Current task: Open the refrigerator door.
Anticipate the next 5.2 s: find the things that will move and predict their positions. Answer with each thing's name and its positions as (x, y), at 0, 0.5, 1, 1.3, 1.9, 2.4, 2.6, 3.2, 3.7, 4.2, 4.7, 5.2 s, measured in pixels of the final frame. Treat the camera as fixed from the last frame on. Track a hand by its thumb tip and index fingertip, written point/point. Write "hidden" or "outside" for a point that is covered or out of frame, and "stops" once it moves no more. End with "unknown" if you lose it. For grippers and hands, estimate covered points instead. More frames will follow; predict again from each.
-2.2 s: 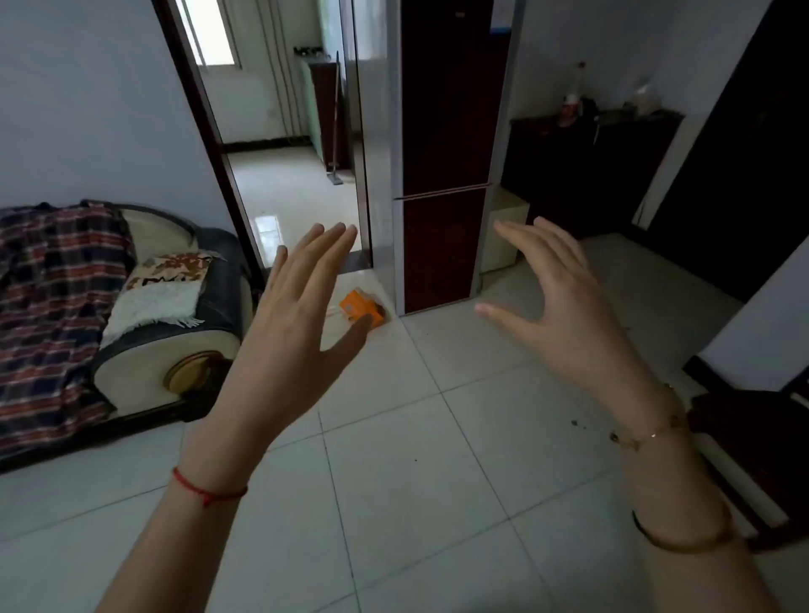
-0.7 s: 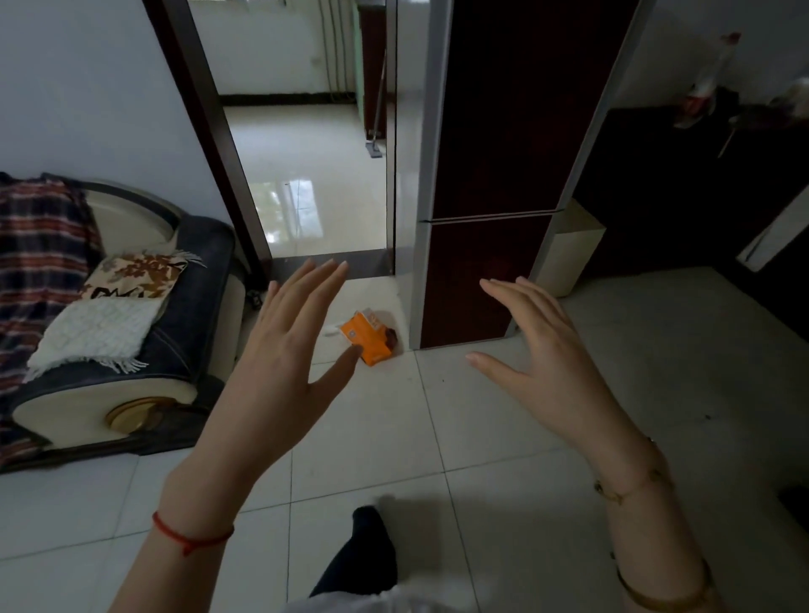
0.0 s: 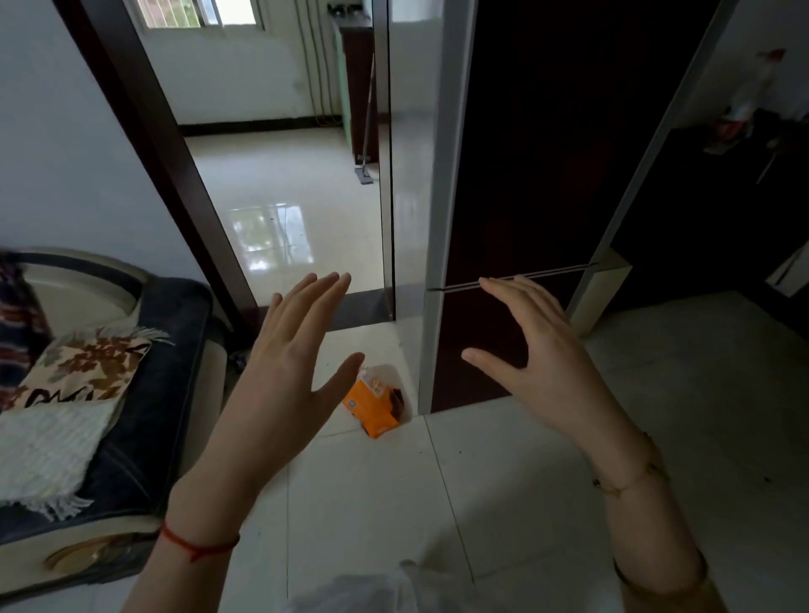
dark red upper refrigerator door: (569, 137) (569, 137) (569, 137) (569, 137) (556, 91) (558, 94) (553, 104) (579, 149) (645, 148) (709, 138) (779, 126) (804, 117)
left hand: (362, 358)/(345, 280) (375, 279)/(363, 221) (424, 186)/(410, 142) (439, 161)/(420, 121) (440, 153)/(435, 126) (441, 159)/(439, 134) (453, 161)/(452, 145) (512, 194)/(523, 183) (559, 186)/(580, 164) (652, 206)/(666, 155) (758, 233)/(778, 179) outside
right hand: (465, 351)/(483, 277) (446, 268)/(462, 224) (456, 191)/(473, 151) (455, 146)/(468, 105) (442, 134)/(456, 91) (439, 140)/(460, 96) (453, 153)/(479, 106) (524, 170)/(569, 140) (617, 194)/(659, 167) (739, 208)/(806, 152) outside outside

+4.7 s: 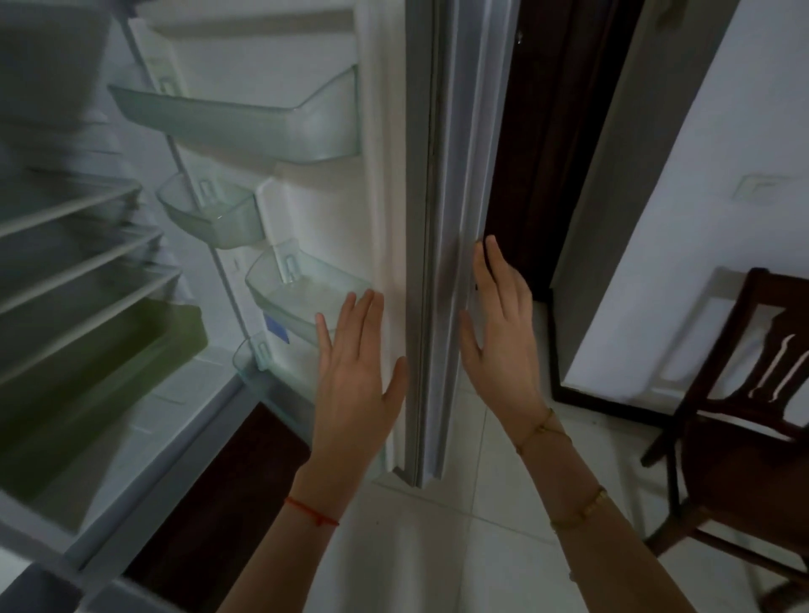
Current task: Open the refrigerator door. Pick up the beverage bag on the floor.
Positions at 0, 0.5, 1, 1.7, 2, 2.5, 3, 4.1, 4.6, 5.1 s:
dark red upper refrigerator door: (335, 227) (350, 207) (355, 182) (354, 163) (343, 164) (330, 169) (314, 171) (348, 194) stops
left hand: (401, 354)/(376, 297) (469, 320)/(440, 258) (487, 275)/(463, 225) (494, 222)/(465, 191) (477, 218)/(459, 184) (461, 205)/(441, 174) (449, 211)/(433, 173) (447, 254)/(414, 221) (430, 360)/(379, 339) (370, 572)/(266, 607)
right hand: (469, 307)/(485, 248) (492, 250)/(516, 210) (497, 205)/(514, 177) (486, 170)/(490, 151) (474, 163)/(478, 144) (458, 147)/(454, 133) (446, 146)/(441, 135) (454, 215)/(435, 186) (424, 307)/(385, 277) (357, 462)/(298, 430)

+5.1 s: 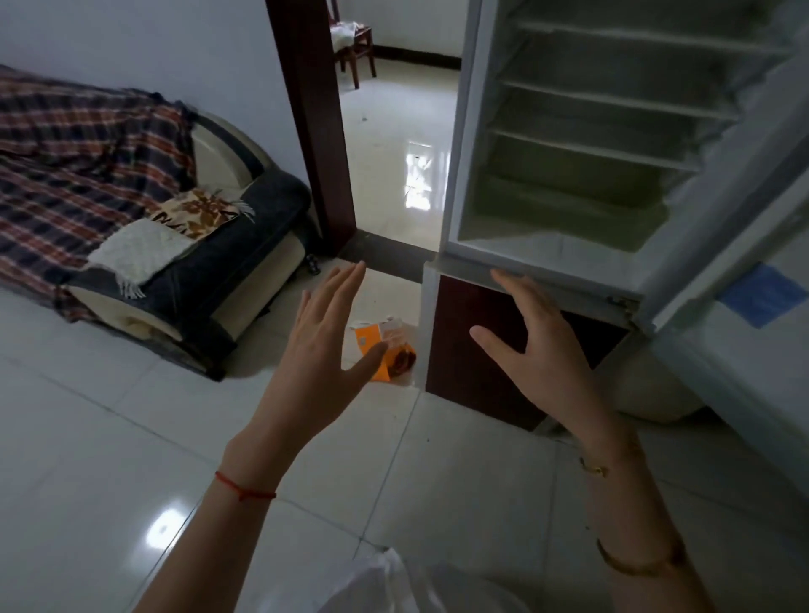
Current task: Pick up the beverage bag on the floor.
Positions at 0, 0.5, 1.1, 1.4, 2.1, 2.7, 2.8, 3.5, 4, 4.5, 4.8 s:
orange bag with white handles: (388, 351) (388, 351) (388, 351) (388, 351) (388, 351) (388, 351) (383, 351) (390, 371) (389, 367) (386, 360) (381, 337)
red-capped water bottle with red and white label: hidden hidden hidden hidden hidden hidden hidden (367, 330) (367, 330) (365, 324) (361, 302)
red-capped clear water bottle: hidden hidden hidden hidden hidden hidden hidden hidden (373, 309) (371, 308) (364, 280)
white-capped clear bottle: hidden hidden hidden hidden hidden (378, 298) (378, 298) (378, 298) (378, 298) (378, 297) (373, 274)
green-capped clear bottle: hidden hidden hidden hidden hidden hidden hidden hidden (382, 314) (383, 316) (373, 288)
left hand: (387, 346)/(361, 263) (311, 294)/(286, 232) (305, 213)/(284, 177) (303, 209)/(289, 185) (311, 230)/(312, 231) (335, 295)/(335, 302) (340, 301)/(340, 305) (360, 312)/(362, 313) (366, 311)/(363, 316) (361, 303)/(364, 305) (355, 283)/(356, 281)
right hand: (473, 327)/(493, 268) (381, 270)/(396, 233) (354, 191)/(358, 168) (358, 183)/(357, 173) (364, 210)/(366, 212) (372, 277)/(373, 278) (373, 287)/(374, 289) (378, 313)/(379, 313) (385, 301)/(387, 303) (397, 301)/(393, 307) (395, 293)/(390, 296)

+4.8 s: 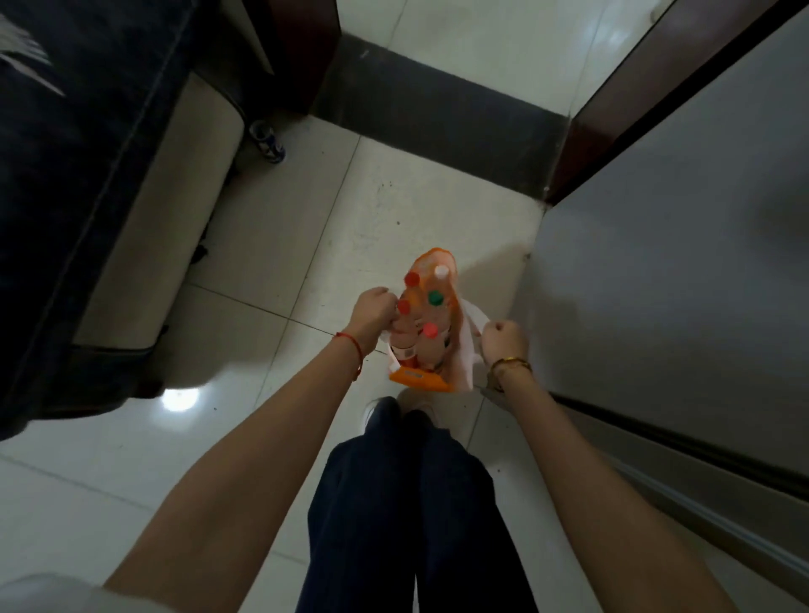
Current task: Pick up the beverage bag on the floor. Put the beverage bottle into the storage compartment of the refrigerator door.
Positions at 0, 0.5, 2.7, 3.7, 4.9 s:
orange bag with white handles: (427, 329) (414, 345) hidden hidden hidden
red-capped water bottle with red and white label: (403, 329) (379, 369) outside hidden hidden
red-capped clear water bottle: (413, 291) (417, 314) hidden hidden hidden
white-capped clear bottle: (439, 282) (473, 294) hidden hidden hidden
red-capped water bottle with red label: (430, 346) (455, 439) hidden hidden hidden
green-capped clear bottle: (436, 311) (474, 352) hidden hidden hidden
left hand: (393, 309)/(397, 307) (355, 305)/(400, 298) unknown
right hand: (493, 329)/(482, 339) (543, 357)/(522, 394) unknown

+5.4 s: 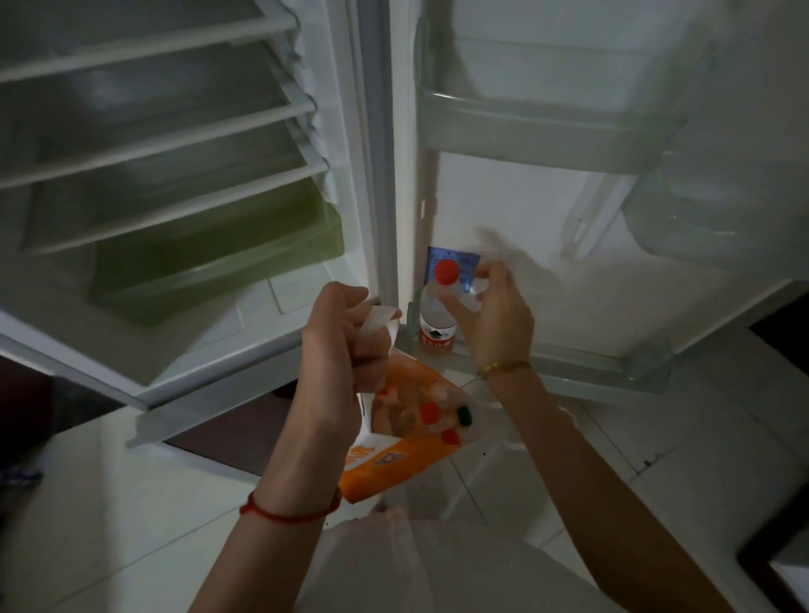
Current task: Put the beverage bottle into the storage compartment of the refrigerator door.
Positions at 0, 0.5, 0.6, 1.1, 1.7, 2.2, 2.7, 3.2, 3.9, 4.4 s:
orange bag with white handles: (399, 432) (423, 472) (427, 480) (445, 489) (449, 476) (455, 456) (471, 476) (500, 527) (504, 516) (504, 514)
red-capped clear water bottle: (415, 415) (424, 427) (425, 429) (452, 418) (528, 318) (490, 322) stops
white-capped clear bottle: (426, 396) hidden hidden hidden (465, 434) (474, 419) (491, 435) (450, 431) (475, 413) (588, 354)
red-capped water bottle with red label: (439, 432) (466, 452) (472, 456) (500, 476) (482, 460) (492, 444) (510, 463) hidden hidden (534, 490)
green-capped clear bottle: (450, 415) hidden hidden hidden (495, 448) (505, 432) (524, 452) hidden hidden (540, 476)
left hand: (363, 293)/(381, 329) (383, 315)/(399, 346) (385, 323)/(411, 345) (389, 334)/(415, 339) (392, 317)/(420, 332) (399, 313)/(428, 338) (428, 320)/(454, 332) (457, 354)/(482, 386) (428, 358)/(461, 346) (462, 332)/(488, 350)
right hand: (438, 289)/(474, 277) (430, 401)/(440, 420) (426, 417)/(441, 424) (465, 398)/(480, 393) (559, 296)/(577, 285) (499, 294)/(508, 282) (493, 381)/(508, 389) (452, 416)/(474, 429) (487, 406)/(500, 385) (608, 326)/(632, 316)

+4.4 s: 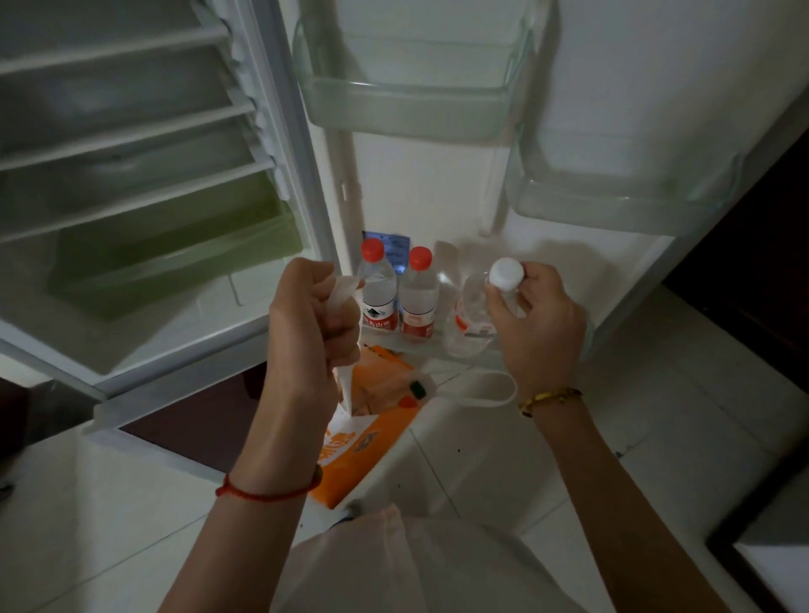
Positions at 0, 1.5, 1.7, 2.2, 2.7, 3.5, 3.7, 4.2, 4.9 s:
orange bag with white handles: (364, 423) (408, 454) (408, 459) (383, 425) (370, 426) (436, 400) (458, 395) (478, 410) (530, 452)
white-capped clear bottle: (480, 310) (459, 298) stops
red-capped water bottle with red label: (392, 403) (420, 432) (422, 437) (410, 403) (470, 348) (531, 277) (531, 291) (534, 300) (550, 309)
green-capped clear bottle: (398, 392) (440, 428) (435, 424) (421, 414) (407, 404) (469, 384) (491, 389) (507, 406) (479, 438)
left hand: (329, 270)/(350, 285) (363, 314)/(385, 308) (355, 322)/(384, 326) (321, 301)/(349, 310) (384, 293)/(369, 319) (399, 286)/(394, 311) (419, 286)/(422, 311) (448, 294)/(439, 318) (512, 320)/(518, 319)
right hand: (490, 281)/(513, 273) (431, 435)/(441, 419) (433, 442)/(448, 423) (422, 406)/(428, 389) (503, 311)/(531, 306) (524, 264)/(533, 261) (514, 276)/(523, 271) (508, 280)/(528, 271) (501, 441)/(505, 435)

